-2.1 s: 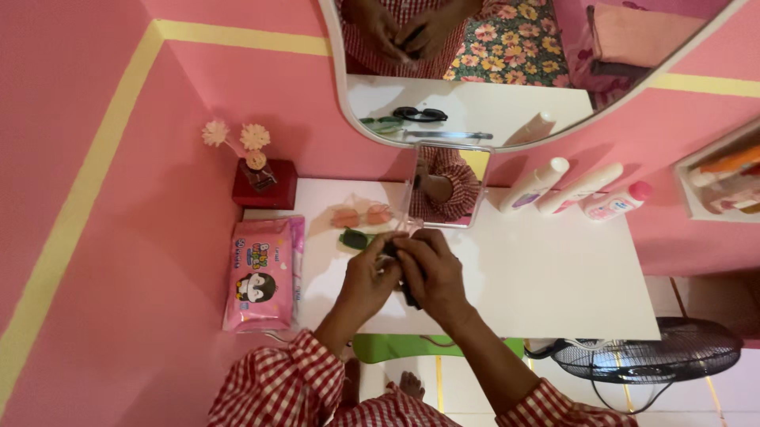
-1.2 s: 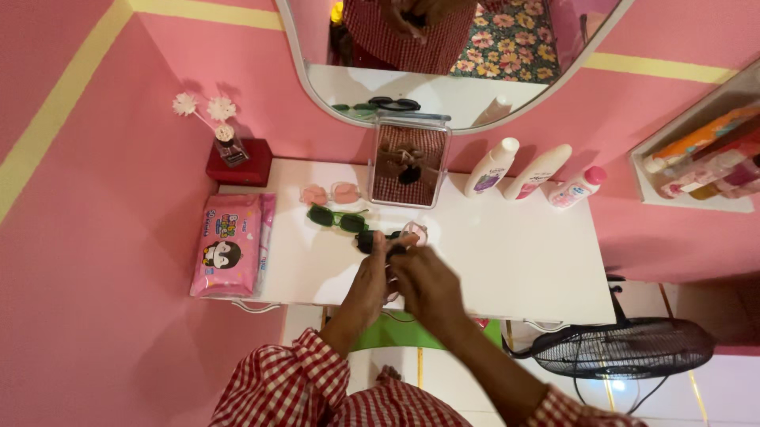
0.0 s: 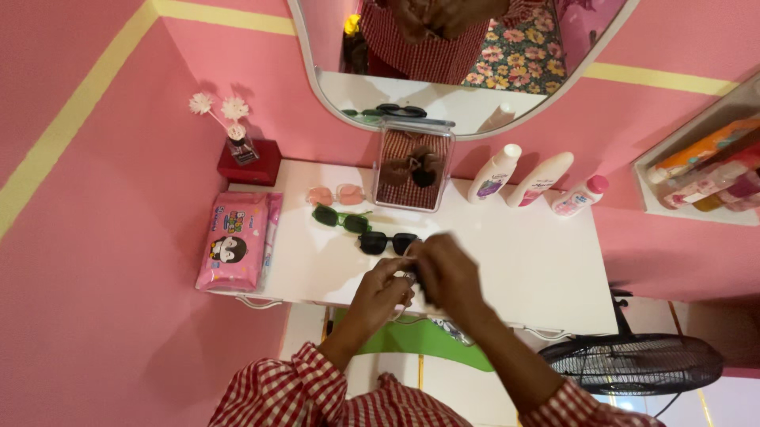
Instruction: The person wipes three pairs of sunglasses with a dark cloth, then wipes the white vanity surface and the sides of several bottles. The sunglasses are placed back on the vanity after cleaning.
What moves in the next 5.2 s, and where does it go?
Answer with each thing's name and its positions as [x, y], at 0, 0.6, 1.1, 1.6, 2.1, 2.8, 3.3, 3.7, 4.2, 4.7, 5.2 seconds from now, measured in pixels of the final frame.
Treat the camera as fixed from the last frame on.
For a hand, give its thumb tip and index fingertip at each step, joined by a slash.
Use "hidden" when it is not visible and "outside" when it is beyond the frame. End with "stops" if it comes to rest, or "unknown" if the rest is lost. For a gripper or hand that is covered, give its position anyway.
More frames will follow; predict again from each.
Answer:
pink clear-framed glasses: [406, 273] [396, 257] [388, 252] [382, 253] [370, 252] [388, 260] [379, 254] [384, 262] [379, 262] [372, 256] [368, 257]
black cleaning cloth: [420, 278] [423, 277] [421, 276] [447, 260] [432, 276] [413, 264] [399, 297] [398, 267] [391, 281] [381, 286] [379, 313]
left hand: [408, 274]/[416, 262] [409, 276]/[402, 251] [397, 263]/[390, 231] [381, 259]/[383, 239] [381, 250]/[377, 236] [382, 249]/[400, 246] [367, 241]/[391, 240] [371, 249]/[393, 259] [368, 251]/[390, 260] [355, 238]/[379, 231] [354, 238]/[378, 233]
right hand: [417, 252]/[421, 244] [416, 247]/[411, 244] [407, 251]/[406, 255] [430, 240]/[428, 246] [408, 263]/[407, 264] [423, 235]/[416, 234] [393, 258]/[390, 256] [392, 250]/[393, 242] [383, 261]/[385, 253] [366, 278]/[367, 269] [362, 295]/[359, 284]

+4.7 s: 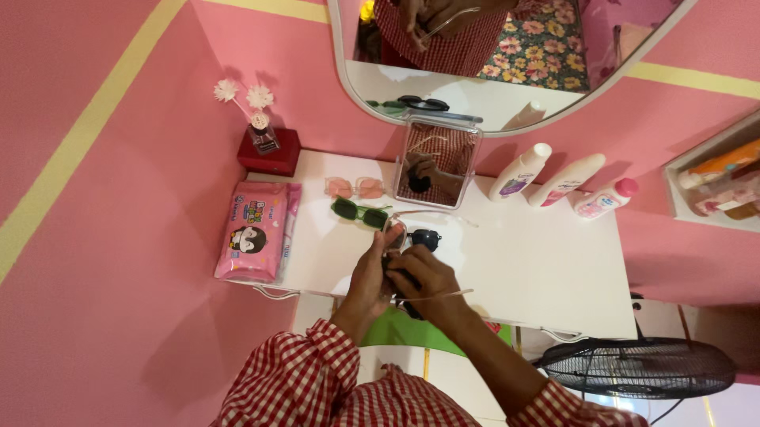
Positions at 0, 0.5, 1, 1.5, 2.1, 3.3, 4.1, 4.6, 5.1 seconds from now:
pink clear-framed glasses: [391, 253] [386, 254] [385, 255] [397, 246] [363, 236] [377, 245] [383, 253] [370, 257] [345, 233]
black cleaning cloth: [404, 285] [401, 313] [422, 281] [436, 280] [398, 304] [434, 294] [412, 270] [410, 267] [386, 251]
left hand: [375, 234]/[399, 227] [374, 234]/[397, 229] [374, 235]/[396, 233] [395, 248]/[399, 236] [363, 218]/[365, 211] [392, 244]/[384, 231] [380, 240]/[383, 230] [365, 235]/[376, 236] [344, 229]/[341, 219]
right hand: [388, 276]/[390, 267] [384, 294]/[382, 282] [422, 254]/[422, 247] [418, 255]/[421, 250] [376, 283]/[375, 271] [408, 277]/[397, 263] [398, 238]/[402, 244] [393, 249]/[390, 223] [370, 232]/[371, 225]

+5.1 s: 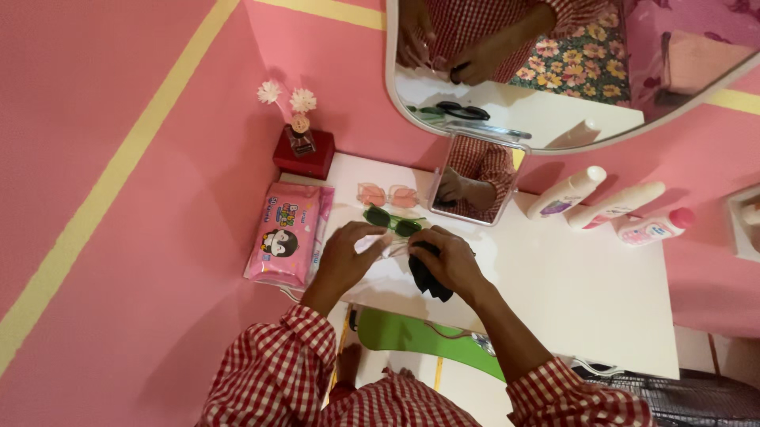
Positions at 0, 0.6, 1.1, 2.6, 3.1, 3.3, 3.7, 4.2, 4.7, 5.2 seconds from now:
pink clear-framed glasses: [385, 247] [339, 187] [369, 162] [377, 160] stops
peach-tinted sunglasses: [387, 196] [387, 196] [387, 196] [384, 196] [399, 253] [412, 268] [445, 273] [456, 290] [462, 275] [468, 288]
black cleaning cloth: [429, 272] [406, 223] [398, 239] [409, 233] [409, 236] [422, 245] [475, 272] [468, 280] [457, 310] [497, 285]
left hand: [386, 244]/[382, 233] [333, 192]/[337, 186] [356, 164]/[364, 155] [367, 194]/[361, 196] [390, 249]/[399, 233] [400, 264]/[409, 250] [429, 289]/[438, 271] [446, 301]/[456, 282] [436, 295]/[449, 280] [447, 297]/[458, 281]
right hand: [414, 250]/[414, 242] [401, 191]/[405, 185] [396, 214]/[401, 210] [418, 207]/[418, 204] [409, 223]/[409, 209] [426, 240]/[424, 225] [470, 253]/[469, 241] [473, 291]/[473, 279] [461, 311]/[458, 295] [490, 270]/[491, 255]

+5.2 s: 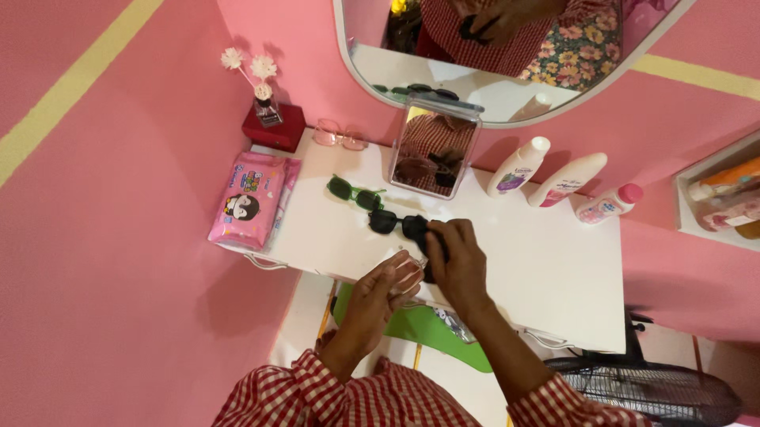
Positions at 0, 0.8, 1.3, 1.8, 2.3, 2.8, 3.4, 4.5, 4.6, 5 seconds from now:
peach-tinted sunglasses: [417, 263] [411, 252] [401, 254] [348, 205] [337, 156] [341, 160] [344, 155] [330, 151] stops
green sunglasses: [354, 193] [354, 193] [354, 193] [354, 193] [354, 193] [354, 193] [354, 193] [358, 196] [363, 204] [399, 241]
black cleaning cloth: [432, 253] [433, 255] [418, 266] [375, 269] [384, 247] [383, 247] [380, 245] [409, 240] [421, 225] [417, 211]
left hand: [389, 267]/[405, 254] [381, 266]/[394, 253] [408, 277]/[401, 253] [351, 219]/[349, 212] [330, 163]/[339, 161] [333, 161]/[340, 161] [347, 161]/[356, 148] [356, 214]/[350, 204] [364, 224]/[358, 203] [405, 262]/[407, 232]
right hand: [427, 238]/[427, 224] [453, 234]/[435, 227] [420, 251]/[408, 250] [374, 253]/[371, 254] [386, 230]/[384, 234] [386, 230]/[384, 232] [383, 227]/[381, 228] [421, 222]/[416, 221] [434, 211]/[431, 207] [414, 227]/[416, 211]

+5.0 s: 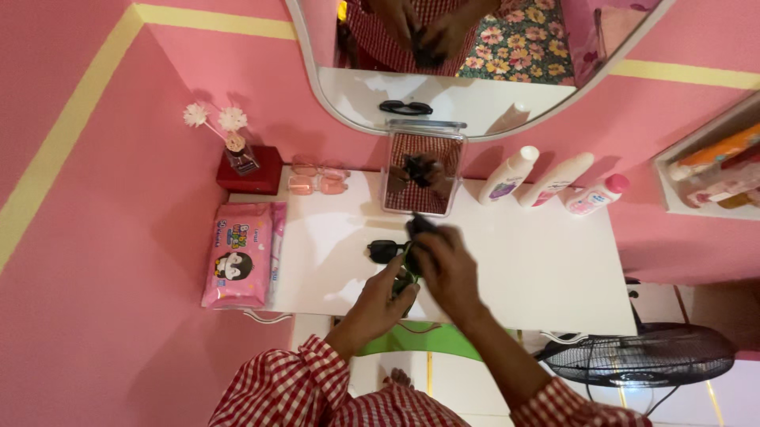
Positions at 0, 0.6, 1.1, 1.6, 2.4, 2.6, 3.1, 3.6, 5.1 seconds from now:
green sunglasses: [406, 269] [432, 298] [414, 266] [424, 286] [378, 253] [381, 255] [315, 210] [312, 200] [318, 194]
black sunglasses: [399, 251] [399, 251] [399, 251] [399, 251] [399, 251] [399, 251] [399, 251] [399, 251] [438, 278]
black cleaning cloth: [419, 237] [441, 266] [413, 295] [444, 260] [396, 305] [386, 294] [372, 277] [363, 275] [450, 254]
left hand: [415, 289]/[411, 256] [423, 283]/[433, 276] [378, 263]/[413, 257] [425, 281]/[418, 269] [389, 258]/[372, 238] [385, 269]/[373, 247] [312, 220]/[316, 205] [309, 206]/[315, 193] [441, 293]/[447, 275]
right hand: [419, 253]/[419, 238] [441, 267]/[441, 254] [418, 315]/[412, 297] [455, 249]/[442, 246] [395, 284]/[387, 281] [382, 275]/[375, 271] [367, 267]/[366, 264] [359, 261]/[358, 259] [454, 265]/[456, 251]

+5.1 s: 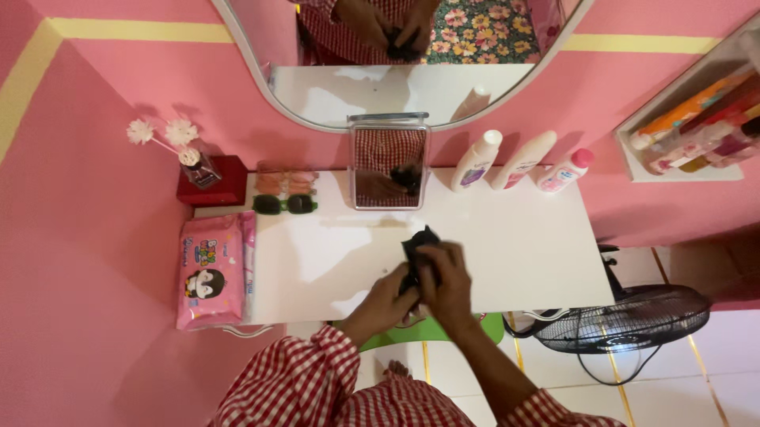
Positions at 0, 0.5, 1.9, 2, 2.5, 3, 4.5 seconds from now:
black sunglasses: [411, 276] [429, 284] [397, 268] [404, 275] [381, 264] [344, 259] [286, 231]
black cleaning cloth: [420, 251] [435, 255] [410, 290] [412, 285] [397, 295] [387, 285] [324, 246]
left hand: [416, 291]/[421, 272] [440, 304]/[440, 285] [383, 269]/[398, 268] [393, 272]/[403, 276] [368, 268]/[379, 270] [325, 263]/[302, 247] [286, 243]/[274, 243]
right hand: [426, 263]/[426, 248] [442, 261]/[441, 250] [414, 274]/[407, 269] [419, 257]/[412, 257] [400, 272]/[396, 274] [374, 272]/[372, 264] [314, 232]/[316, 226]

